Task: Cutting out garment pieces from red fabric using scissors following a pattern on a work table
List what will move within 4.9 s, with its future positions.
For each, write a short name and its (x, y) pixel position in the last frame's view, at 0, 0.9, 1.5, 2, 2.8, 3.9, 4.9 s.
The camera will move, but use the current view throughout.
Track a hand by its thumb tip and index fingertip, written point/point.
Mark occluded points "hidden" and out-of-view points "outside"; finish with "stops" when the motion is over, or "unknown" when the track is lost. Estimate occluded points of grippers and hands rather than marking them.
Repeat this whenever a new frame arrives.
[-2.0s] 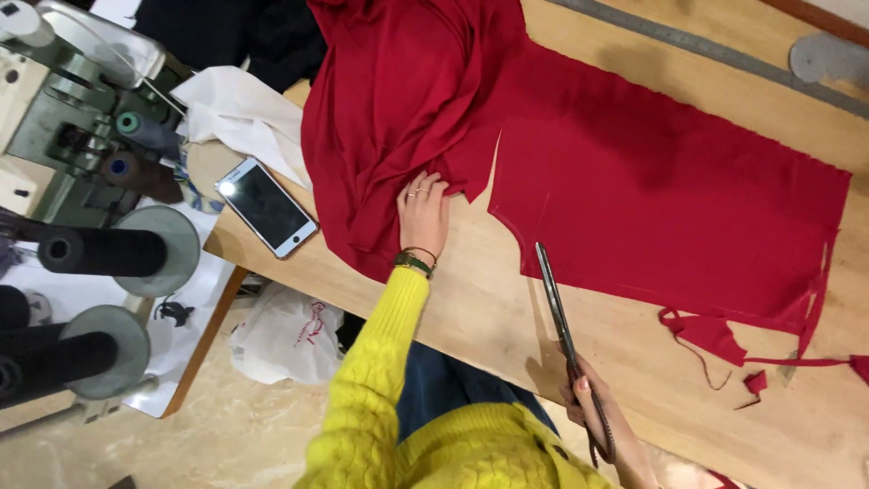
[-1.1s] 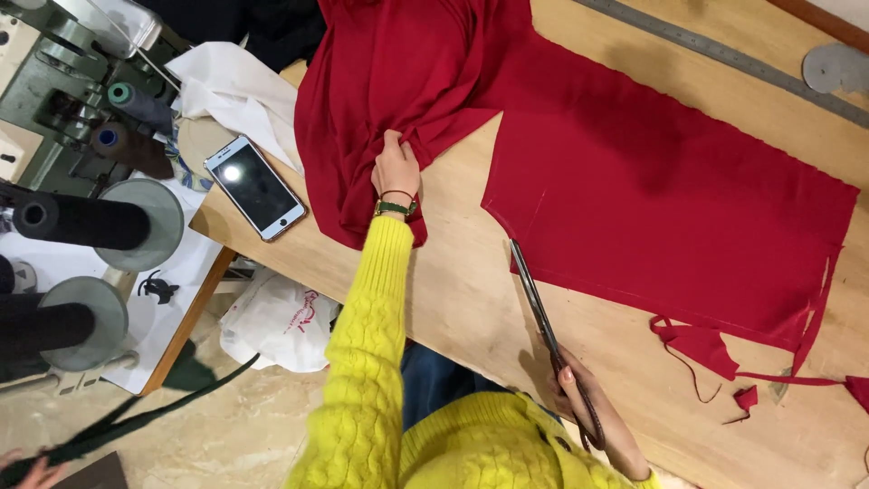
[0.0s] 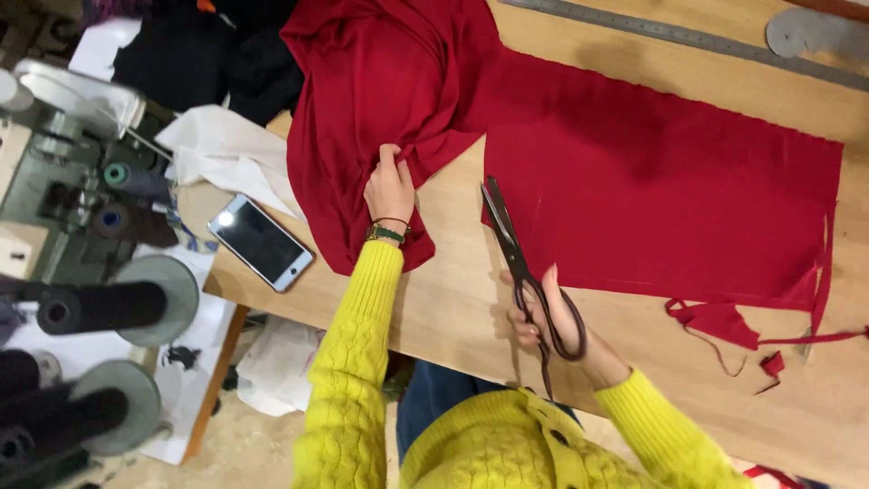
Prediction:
large dark tailor scissors: (524, 278) (445, 172) (444, 160) (443, 150) (444, 147) (473, 149) (496, 139)
large bunched red fabric: (380, 115) (379, 87) (375, 80) stops
left hand: (402, 164)/(398, 154) (396, 143)/(391, 137) (393, 145)/(389, 142) (394, 143)/(389, 141) (394, 143)/(390, 142) (387, 144)/(386, 144) (385, 144)/(383, 144)
right hand: (554, 267)/(501, 273) (453, 152)/(420, 172) (457, 141)/(422, 157) (454, 135)/(421, 149) (457, 130)/(426, 141) (487, 130)/(451, 143) (518, 123)/(478, 136)

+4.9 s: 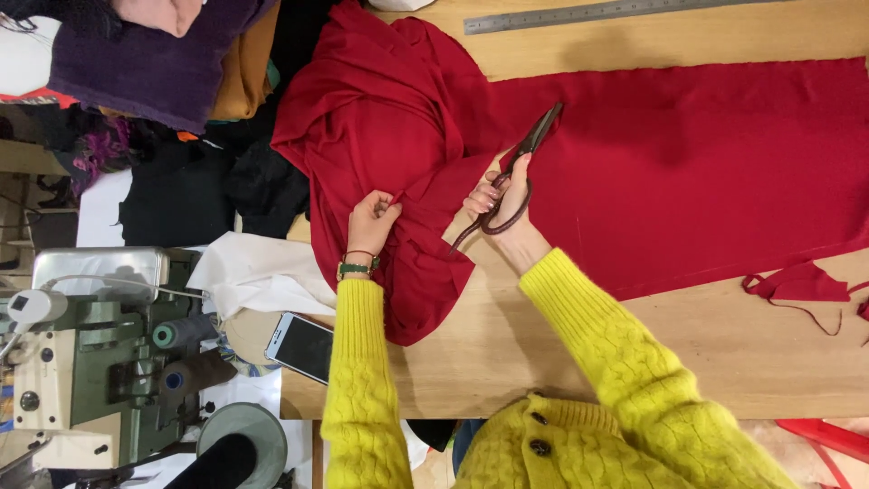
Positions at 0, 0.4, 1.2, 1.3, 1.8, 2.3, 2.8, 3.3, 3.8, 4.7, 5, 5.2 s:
large dark tailor scissors: (511, 171) (524, 179) (780, 205) (803, 187) (815, 99) (850, 62) (834, 54) outside outside outside outside outside
large bunched red fabric: (380, 152) (381, 154) (388, 163) (400, 181) stops
red fabric scrap with curly tail: (801, 284) (801, 284) (801, 284) (801, 284) (801, 284) (801, 284) (801, 284) (801, 284) (801, 284) (801, 284) outside outside
left hand: (399, 206)/(396, 206) (398, 204)/(395, 203) (447, 207)/(409, 192) (490, 224)/(451, 203) (522, 237)/(482, 222) (522, 237)/(481, 221) (523, 236)/(481, 220) (517, 237)/(480, 222) (515, 237)/(478, 220) (803, 264)/(817, 240) (802, 239)/(803, 230) (817, 237)/(828, 222)
right hand: (528, 150)/(491, 173) (539, 150)/(502, 175) (653, 174)/(654, 176) (660, 165)/(662, 164) (668, 118)/(663, 121) (677, 103)/(676, 126) (666, 109)/(664, 125) (731, 267)/(743, 246) (797, 327)/(804, 328) outside outside outside

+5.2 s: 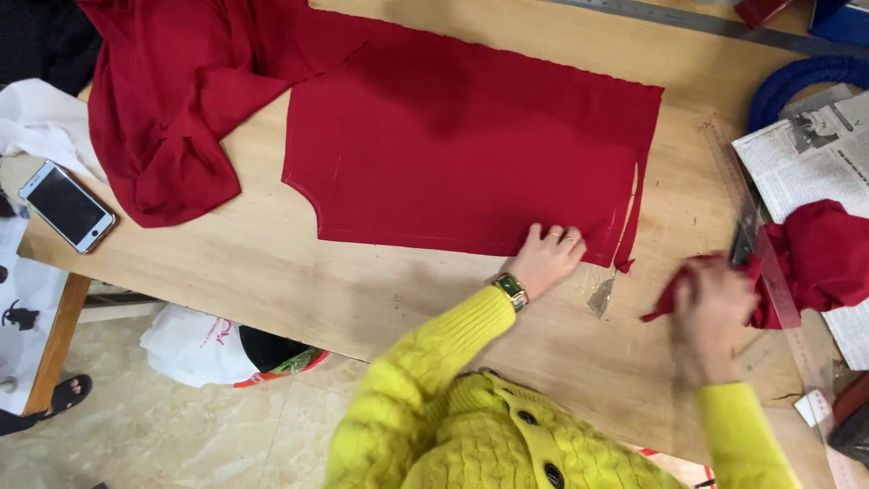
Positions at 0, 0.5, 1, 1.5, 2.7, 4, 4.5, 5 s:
large dark tailor scissors: (741, 244) (741, 244) (741, 244) (741, 244) (741, 244) (731, 285) (770, 376) (739, 328)
red garment panel with neckline: (448, 160) (420, 149) (423, 170) (405, 225) (406, 206) (397, 214) stops
red fabric scrap with curly tail: (676, 288) (665, 268) (675, 273) stops
left hand: (566, 253)/(577, 241) (503, 209)/(494, 179) (531, 244)/(539, 239) (404, 344)/(404, 337) (359, 188)/(363, 171) (509, 265)/(512, 250) (516, 250)/(515, 239) (513, 238)/(514, 237)
right hand: (685, 280)/(687, 265) (667, 240)/(680, 226) (561, 181)/(561, 160) (441, 188)/(435, 172) (453, 304)/(468, 280) (710, 330)/(735, 316) (788, 438)/(814, 413) (750, 392)/(694, 317)

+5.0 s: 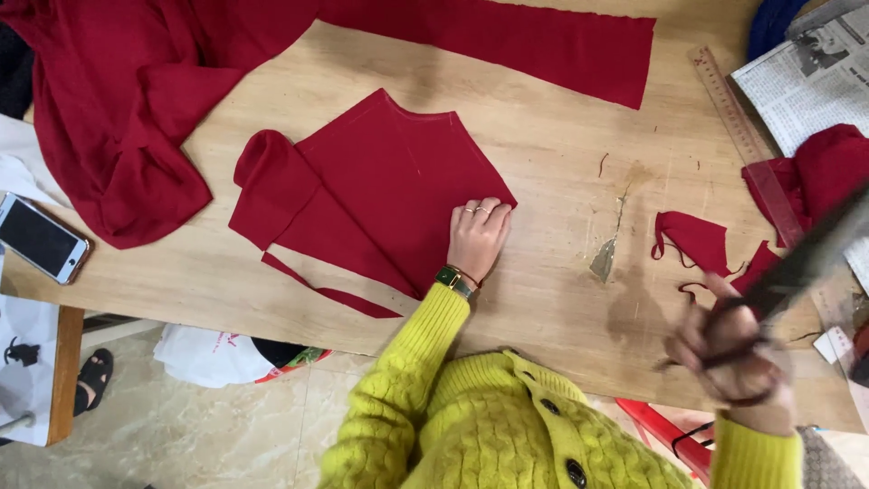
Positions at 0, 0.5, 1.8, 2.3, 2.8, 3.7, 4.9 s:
large dark tailor scissors: (760, 299) (584, 279) (556, 266) (538, 243) (540, 244) (525, 227) (590, 240)
right hand: (771, 353)/(707, 276) (606, 281)/(550, 272) (561, 272)/(537, 269) (547, 254)/(526, 247) (550, 244)/(529, 243) (526, 222)/(517, 238) (598, 244)/(576, 257)

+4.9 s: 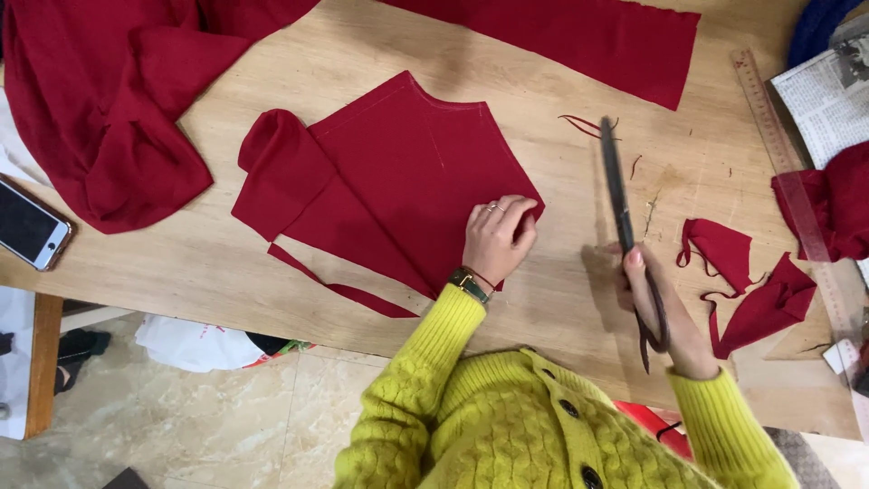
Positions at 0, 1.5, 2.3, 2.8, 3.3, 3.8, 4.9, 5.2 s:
large dark tailor scissors: (627, 244) (556, 423) (483, 402) (492, 400) (484, 385) (470, 380) (436, 347) (431, 333)
left hand: (529, 218)/(536, 204) (470, 299)/(469, 291) (464, 289)/(469, 288) (464, 289)/(469, 288) (462, 289)/(469, 287) (459, 285)/(465, 285) (454, 275)/(459, 273) (452, 268)/(456, 266)
right hand: (632, 249)/(604, 259) (576, 446)/(535, 418) (494, 415)/(461, 401) (494, 408)/(465, 393) (486, 396)/(459, 382) (476, 385)/(449, 381) (440, 351)/(413, 344) (435, 336)/(411, 324)

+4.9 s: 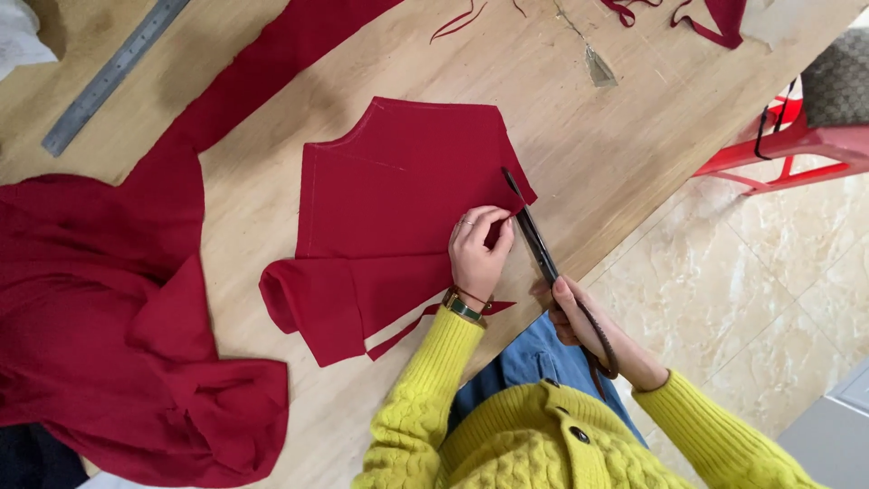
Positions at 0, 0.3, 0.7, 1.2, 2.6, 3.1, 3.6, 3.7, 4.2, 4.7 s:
large dark tailor scissors: (554, 278) (540, 274) (525, 277) (514, 262) (499, 247) (496, 241) (498, 226) (500, 226) (498, 228) (495, 218)
left hand: (506, 220)/(508, 214) (499, 216)/(501, 212) (498, 217)/(498, 213) (490, 214)/(490, 208) (475, 207)/(476, 202) (470, 206)/(470, 202) stops
right hand: (560, 277)/(536, 296) (545, 272)/(519, 285) (529, 267)/(501, 287) (515, 255)/(489, 273) (498, 241)/(483, 274) (497, 235)/(485, 269) (495, 226)/(480, 251) (497, 231)/(480, 251) (496, 230)/(479, 244) (494, 214)/(483, 241)

